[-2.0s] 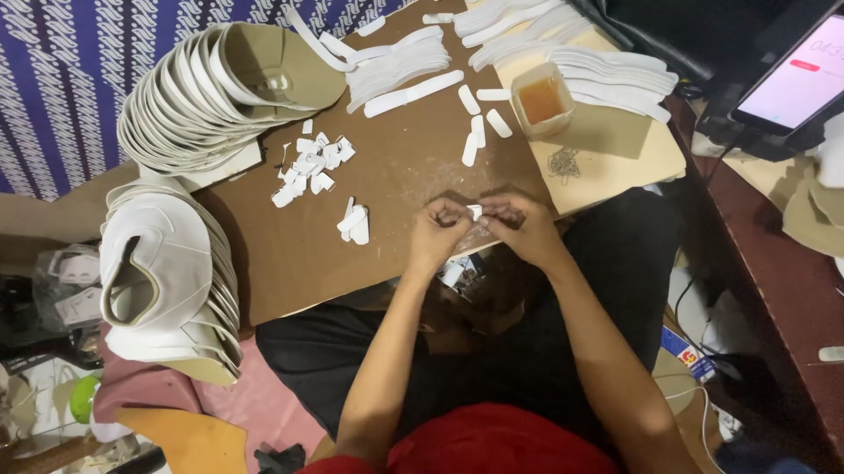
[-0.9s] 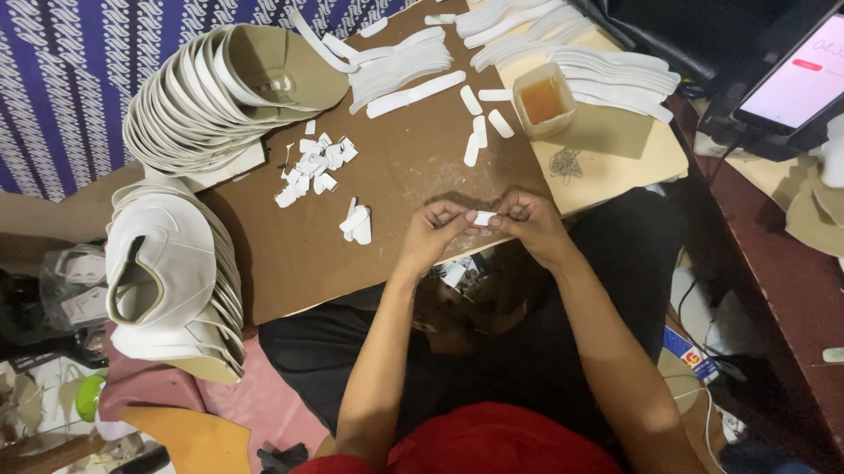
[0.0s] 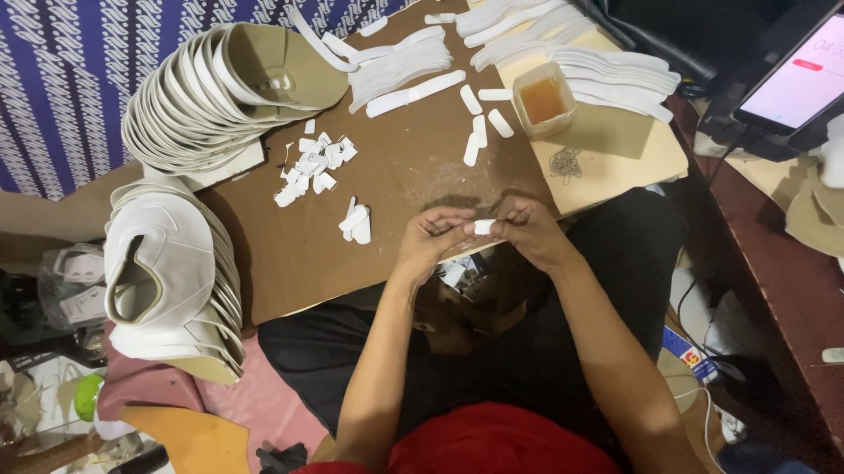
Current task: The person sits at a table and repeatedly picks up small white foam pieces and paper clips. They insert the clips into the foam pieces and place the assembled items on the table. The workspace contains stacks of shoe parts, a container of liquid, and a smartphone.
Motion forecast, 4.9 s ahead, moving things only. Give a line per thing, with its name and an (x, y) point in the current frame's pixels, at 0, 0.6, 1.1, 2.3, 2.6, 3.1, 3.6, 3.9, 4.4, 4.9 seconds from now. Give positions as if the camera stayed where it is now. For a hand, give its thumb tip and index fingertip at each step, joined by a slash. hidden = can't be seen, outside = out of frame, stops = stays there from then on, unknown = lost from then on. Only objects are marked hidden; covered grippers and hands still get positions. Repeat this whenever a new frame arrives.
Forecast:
small white foam tab: (484, 228) (482, 225) (476, 220) (460, 220) (463, 221) (458, 222) (467, 215) (468, 216) (462, 221) (458, 219)
left hand: (470, 229)/(469, 212) (477, 233)/(474, 226) (470, 223)/(470, 219) (469, 223)/(464, 226) (474, 228)/(470, 228) (465, 221)/(464, 223) (448, 214)/(459, 218) (460, 218)/(459, 218) (474, 223)/(472, 221) (466, 221)/(467, 222)
right hand: (490, 227)/(499, 222) (482, 230)/(497, 223) (484, 222)/(486, 225) (475, 231)/(477, 225) (478, 229)/(479, 227) (475, 231)/(477, 226) (481, 220)/(483, 213) (479, 220)/(482, 214) (474, 221)/(477, 209) (473, 230)/(478, 209)

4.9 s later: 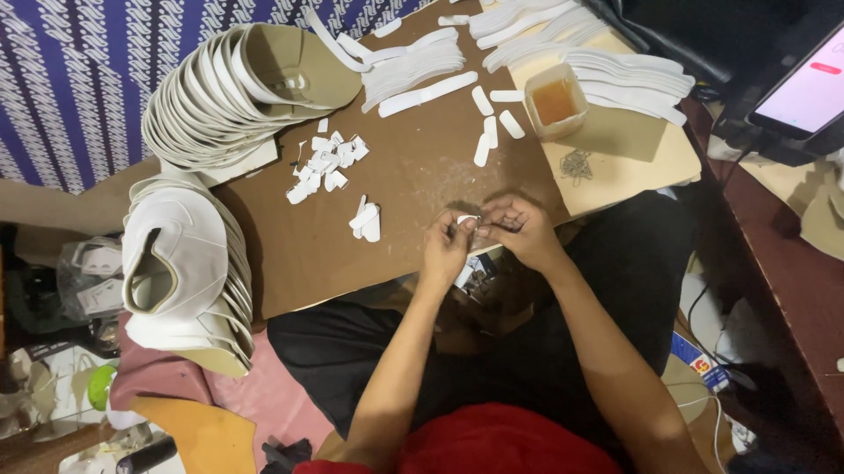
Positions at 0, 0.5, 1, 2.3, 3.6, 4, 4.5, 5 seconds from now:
small white foam tab: (481, 151) (481, 151) (481, 151) (481, 151) (481, 151) (481, 151) (478, 141) (591, 179)
left hand: (474, 222)/(475, 223) (475, 228)/(470, 227) (471, 219)/(472, 220) (462, 216)/(471, 216) (338, 162)/(330, 166) (440, 148)/(442, 161) (483, 147)/(476, 143) (545, 200)/(547, 184)
right hand: (481, 231)/(486, 211) (486, 225)/(486, 219) (488, 219)/(487, 213) (484, 218)/(485, 212) (484, 212)/(482, 205) (486, 205)/(485, 199) (531, 179)/(529, 179) (611, 163)/(609, 177)

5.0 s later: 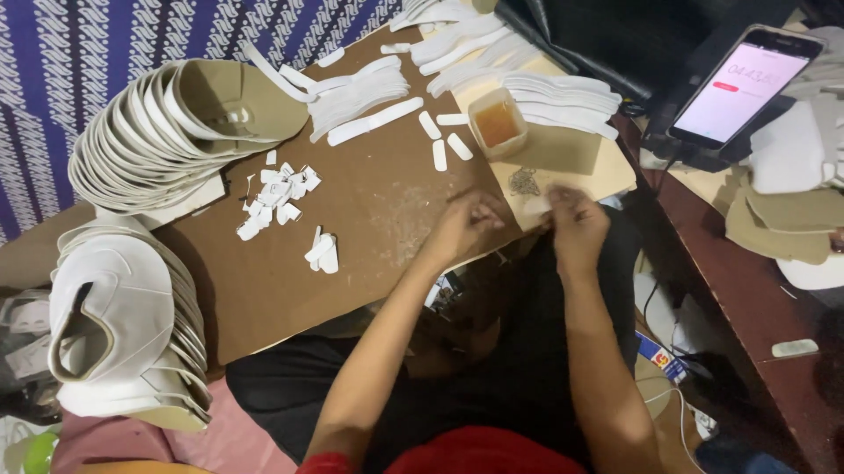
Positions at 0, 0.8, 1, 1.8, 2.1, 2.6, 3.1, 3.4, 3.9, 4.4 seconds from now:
small white foam tab: (535, 205) (566, 183) (551, 185) (477, 227) (476, 227) (469, 233) (466, 236) (460, 246) (454, 239) (448, 240)
left hand: (496, 227)/(496, 212) (517, 179)/(516, 175) (492, 173)/(490, 172) (451, 229)/(454, 217) (450, 230)/(451, 220) (449, 230)/(447, 221) (444, 237)/(447, 234) (442, 242)/(443, 242) (434, 232)/(436, 237) (432, 232)/(431, 237)
right hand: (551, 189)/(551, 202) (565, 184)/(576, 187) (549, 184)/(559, 178) (466, 225)/(470, 217) (464, 226)/(469, 217) (461, 233)/(464, 223) (453, 237)/(453, 226) (444, 256)/(443, 235) stops

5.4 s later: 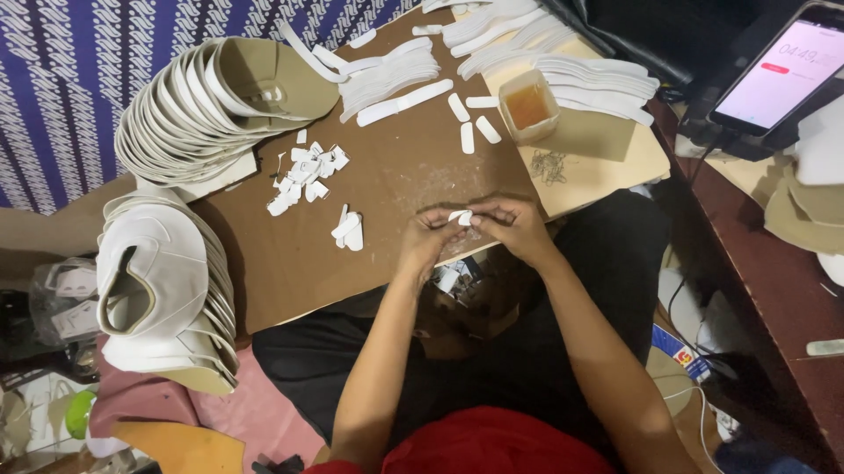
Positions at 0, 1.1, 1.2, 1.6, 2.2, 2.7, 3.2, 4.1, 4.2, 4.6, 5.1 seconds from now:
right hand: (472, 220)/(468, 207) (474, 227)/(473, 225) (472, 230)/(473, 229) (474, 231)/(483, 226) (478, 223)/(488, 222) (476, 227)/(488, 226) (474, 228)/(486, 227) (464, 233)/(471, 234) (466, 229)/(471, 232) (465, 236)/(471, 234) (472, 224)/(476, 229)

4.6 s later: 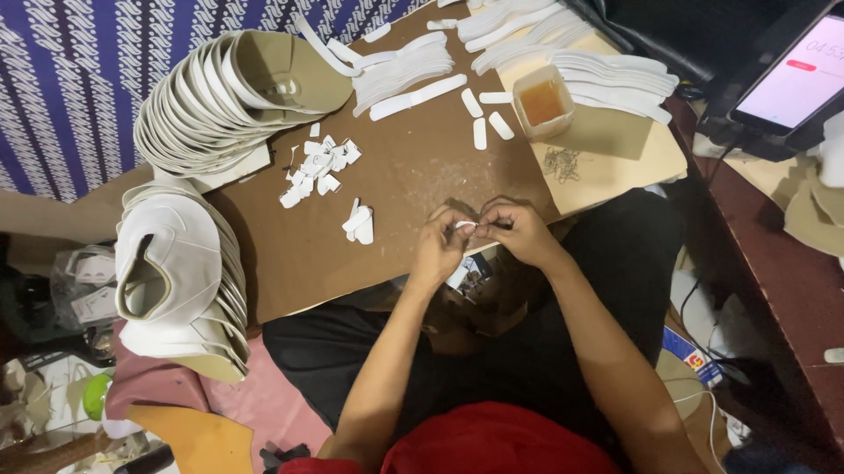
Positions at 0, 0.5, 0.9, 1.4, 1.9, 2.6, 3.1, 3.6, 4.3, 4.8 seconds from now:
small white foam tab: (464, 225) (470, 221) (467, 220) (470, 217) (463, 221) (316, 165) hidden hidden hidden hidden
small white foam tab: (471, 103) (471, 103) (471, 103) (471, 103) (471, 103) (471, 103) (471, 103) (471, 89) (527, 200) (597, 174)
left hand: (478, 227)/(475, 226) (476, 230)/(470, 228) (474, 229)/(469, 227) (473, 224)/(470, 221) (470, 220)/(468, 223) (327, 162)/(323, 159) (395, 134)/(396, 135) (471, 98)/(463, 99) (525, 194)/(524, 186) (554, 162)/(552, 156)
right hand: (474, 231)/(480, 229) (482, 220)/(485, 224) (475, 221)/(475, 202) (480, 219)/(490, 192) (472, 225)/(479, 204) (469, 215)/(466, 203) (467, 206)/(465, 196) (471, 203)/(468, 193) (530, 203)/(536, 191) (596, 166)/(590, 167)

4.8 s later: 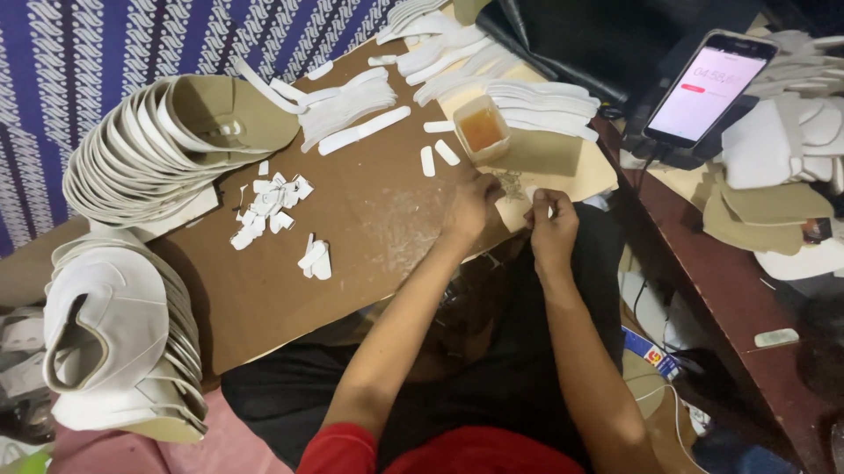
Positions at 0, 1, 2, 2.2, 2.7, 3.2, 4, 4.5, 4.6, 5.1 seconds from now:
small white foam tab: (542, 203) (468, 227) (454, 236) (455, 238) (451, 239) (449, 243) (443, 244) stops
small metal clip: hidden (446, 221) (439, 236) (440, 238) (440, 240) (441, 242) (437, 244) (438, 244) (441, 244) hidden
left hand: (502, 193)/(500, 187) (445, 220)/(440, 213) (438, 234)/(435, 229) (441, 237)/(436, 233) (436, 241)/(432, 241) (433, 237)/(434, 238) (437, 245)/(437, 242) (437, 243)/(437, 238) (439, 245)/(438, 240) (430, 239)/(430, 234)
right hand: (540, 195)/(535, 196) (449, 225)/(455, 225) (434, 248)/(438, 228) (434, 250)/(440, 231) (441, 253)/(439, 233) (441, 251)/(437, 234) (438, 259)/(437, 235) (445, 237)/(437, 226) (441, 240)/(437, 229) (447, 240)/(447, 237)

